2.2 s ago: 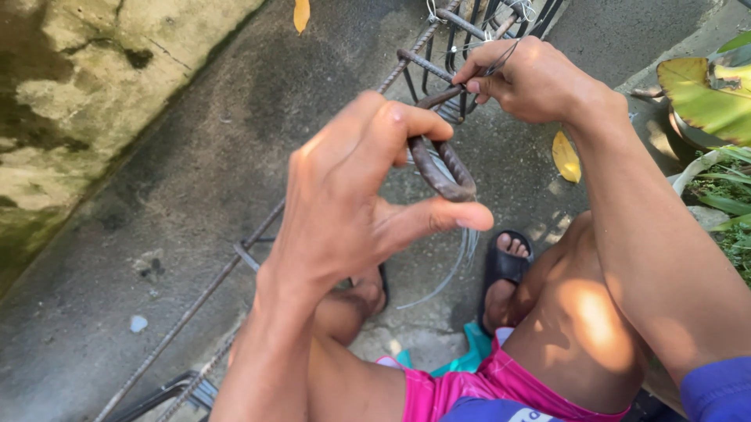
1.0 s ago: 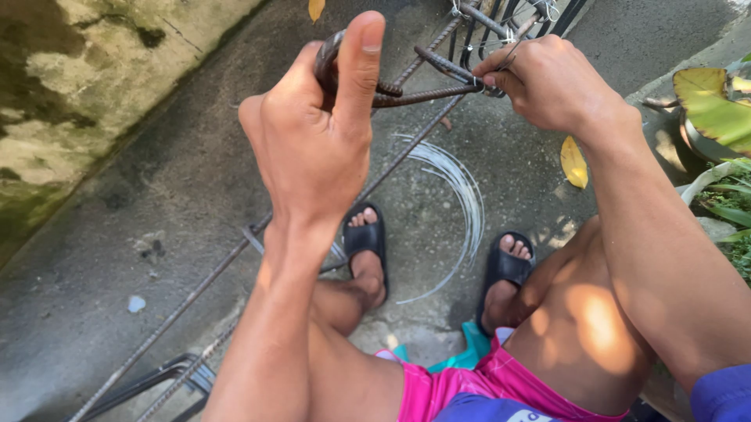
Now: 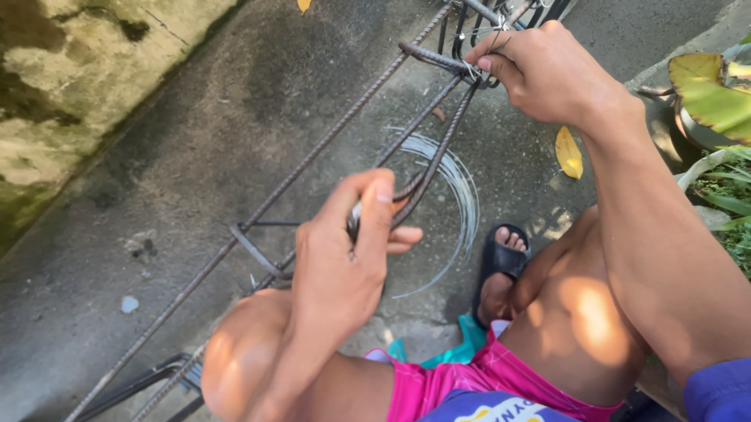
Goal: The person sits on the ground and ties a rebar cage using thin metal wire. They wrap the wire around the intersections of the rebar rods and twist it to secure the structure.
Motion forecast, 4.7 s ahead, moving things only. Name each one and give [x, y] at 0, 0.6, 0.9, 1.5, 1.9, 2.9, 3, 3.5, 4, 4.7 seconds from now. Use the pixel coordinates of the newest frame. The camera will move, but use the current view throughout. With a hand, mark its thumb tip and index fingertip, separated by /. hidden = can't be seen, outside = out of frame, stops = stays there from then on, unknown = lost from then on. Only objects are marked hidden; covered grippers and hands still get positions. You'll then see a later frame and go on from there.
bent rebar tying hook: [428, 173] [480, 193] [485, 198] [491, 200] [491, 197] [491, 197] [489, 198] [485, 193] [489, 190] [479, 182]
left hand: [378, 194]/[390, 181] [474, 264]/[469, 284] [481, 267]/[478, 279] [490, 272]/[486, 287] [488, 269]/[487, 285] [485, 264]/[485, 283] [483, 263]/[481, 283] [480, 264]/[483, 277] [481, 258]/[487, 275] [450, 239]/[461, 231]
right hand: [493, 65]/[478, 57] [501, 60]/[474, 45] [495, 48]/[492, 55] [449, 77]/[461, 72] [433, 76]/[443, 39] [441, 76]/[438, 53] [448, 73]/[438, 48] [433, 68]/[432, 54] [432, 41]/[439, 51] [485, 28]/[481, 31]

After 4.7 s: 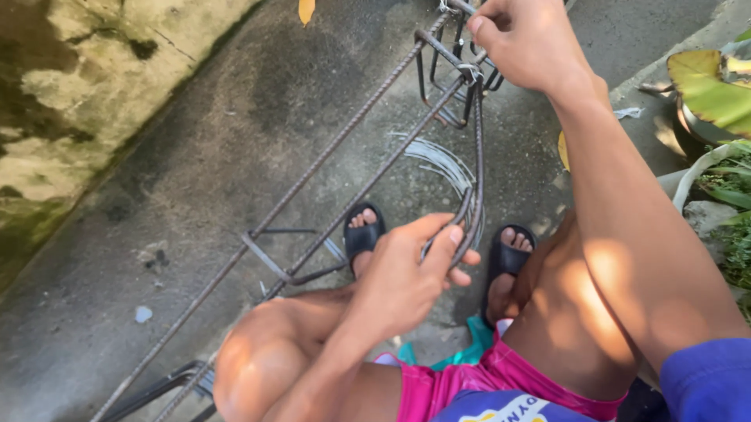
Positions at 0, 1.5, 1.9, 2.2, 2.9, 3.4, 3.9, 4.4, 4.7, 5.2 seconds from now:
bent rebar tying hook: [479, 182] [335, 40] [362, 53] [338, 48] [380, 52] [335, 38] [307, 59] [359, 53] [378, 41] [379, 82]
left hand: [451, 238]/[463, 231] [273, 67]/[267, 23] [396, 101]/[373, 80] [351, 78]/[347, 69] [375, 78]/[373, 46] [338, 55]/[337, 32] [309, 65]/[328, 67] [356, 73]/[364, 67] [362, 74]/[361, 34] [369, 104]/[370, 67]
right hand: [481, 31]/[478, 34] [428, 88]/[433, 78] [382, 135]/[389, 136] [411, 151]/[410, 146] [444, 63]/[441, 60] [441, 66]/[439, 58] [440, 61]/[438, 53] [439, 70]/[439, 60] [442, 76]/[442, 63] [442, 73]/[446, 60]

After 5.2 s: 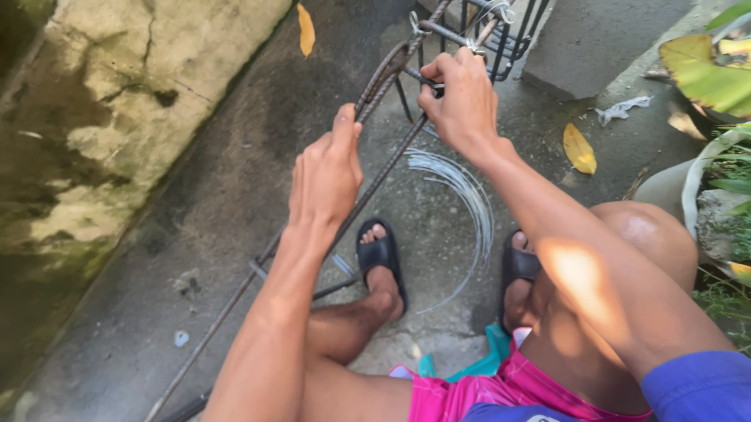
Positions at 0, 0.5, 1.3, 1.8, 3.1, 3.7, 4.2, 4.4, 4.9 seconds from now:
bent rebar tying hook: [358, 115] [339, 95] [319, 108] [336, 118] [323, 149] [317, 172] [314, 201] [313, 200] [320, 203]
left hand: [351, 136]/[348, 103] [343, 129]/[343, 97] [326, 113]/[344, 116] [325, 120]/[343, 119] [323, 163]/[320, 153] [312, 183]/[304, 180] [311, 202]/[318, 185] [308, 197]/[321, 185] [324, 191]/[326, 178]
right hand: [426, 93]/[429, 81] [428, 93]/[432, 82] [429, 93]/[435, 84] [427, 92]/[432, 83] [423, 94]/[429, 43] [370, 159]/[358, 156] [340, 258]/[328, 220] [331, 263]/[322, 225] [391, 238]/[375, 227]

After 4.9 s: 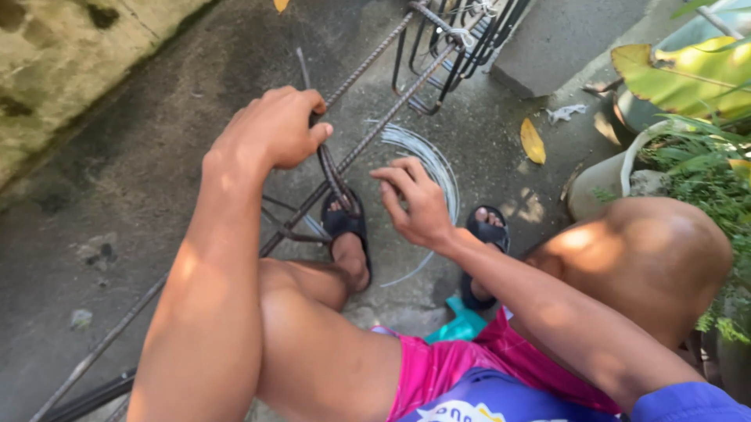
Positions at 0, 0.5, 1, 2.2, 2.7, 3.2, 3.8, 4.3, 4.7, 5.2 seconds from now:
bent rebar tying hook: [319, 138] [317, 152] [321, 130] [308, 123] stops
single strand of tie wire: hidden hidden hidden [459, 157] [550, 56] outside outside outside outside outside
left hand: [323, 128]/[321, 118] [308, 149]/[302, 135] [298, 143]/[306, 115] [354, 94]/[359, 71] [364, 61]/[384, 64] [332, 114]/[355, 115] [218, 85]/[235, 79] [239, 94]/[254, 84] [274, 137]/[287, 123] [377, 142]/[390, 138]
right hand: [385, 187]/[371, 173] [457, 218]/[455, 215] [462, 214]/[463, 216] [484, 171]/[465, 177] [630, 103]/[595, 127] outside/[613, 27] [540, 76]/[508, 67] [578, 63]/[567, 61] [585, 34]/[578, 23] [495, 74]/[485, 47]

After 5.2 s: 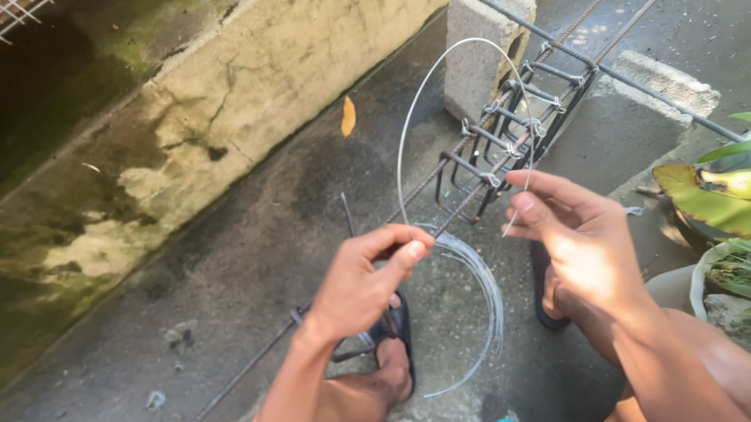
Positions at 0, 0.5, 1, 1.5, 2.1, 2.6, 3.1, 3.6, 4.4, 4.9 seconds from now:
single strand of tie wire: [469, 40] [486, 39] [478, 54] [587, 121] [611, 143] [569, 281] [580, 279] [576, 270] [509, 271] [531, 268]
left hand: [420, 256]/[431, 251] [459, 243]/[473, 237] [464, 250]/[466, 257] [505, 300]/[493, 311] [509, 317]/[499, 329] [536, 359]/[516, 367] [536, 365]/[515, 374] [527, 365]/[516, 381] [521, 289]/[529, 319] [526, 289]/[529, 328]
right hand: [523, 204]/[514, 178] [487, 232]/[481, 201] [481, 241]/[472, 224] [555, 189]/[482, 222] [564, 190]/[537, 218] [611, 166]/[596, 229] [645, 154]/[615, 211] [626, 153]/[581, 199] [522, 199]/[503, 258] [561, 222]/[511, 224]

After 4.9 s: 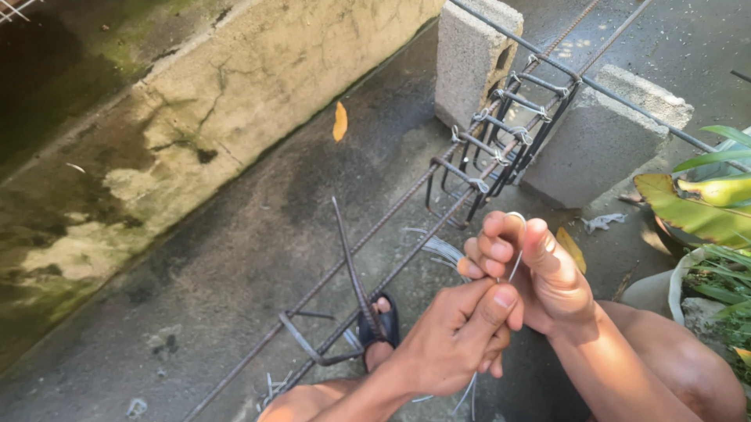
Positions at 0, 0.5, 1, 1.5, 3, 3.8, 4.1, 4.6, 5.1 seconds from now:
single strand of tie wire: [512, 274] [508, 275] [482, 246] [476, 252] [537, 273] [522, 261] [483, 286] [425, 297] hidden
left hand: [508, 294]/[512, 332] [506, 291]/[509, 329] [477, 268]/[491, 267] [474, 267]/[492, 283] [507, 347]/[518, 351] [493, 343]/[500, 369] [464, 327]/[468, 358] [410, 300]/[404, 331] [362, 248]/[341, 283]
right hand: [538, 230]/[492, 233] [526, 232]/[497, 235] [496, 220]/[467, 201] [479, 227]/[470, 212] [623, 173]/[587, 176] [544, 200]/[533, 182] [541, 261]/[495, 220] [472, 281]/[441, 244] [465, 249]/[454, 227]

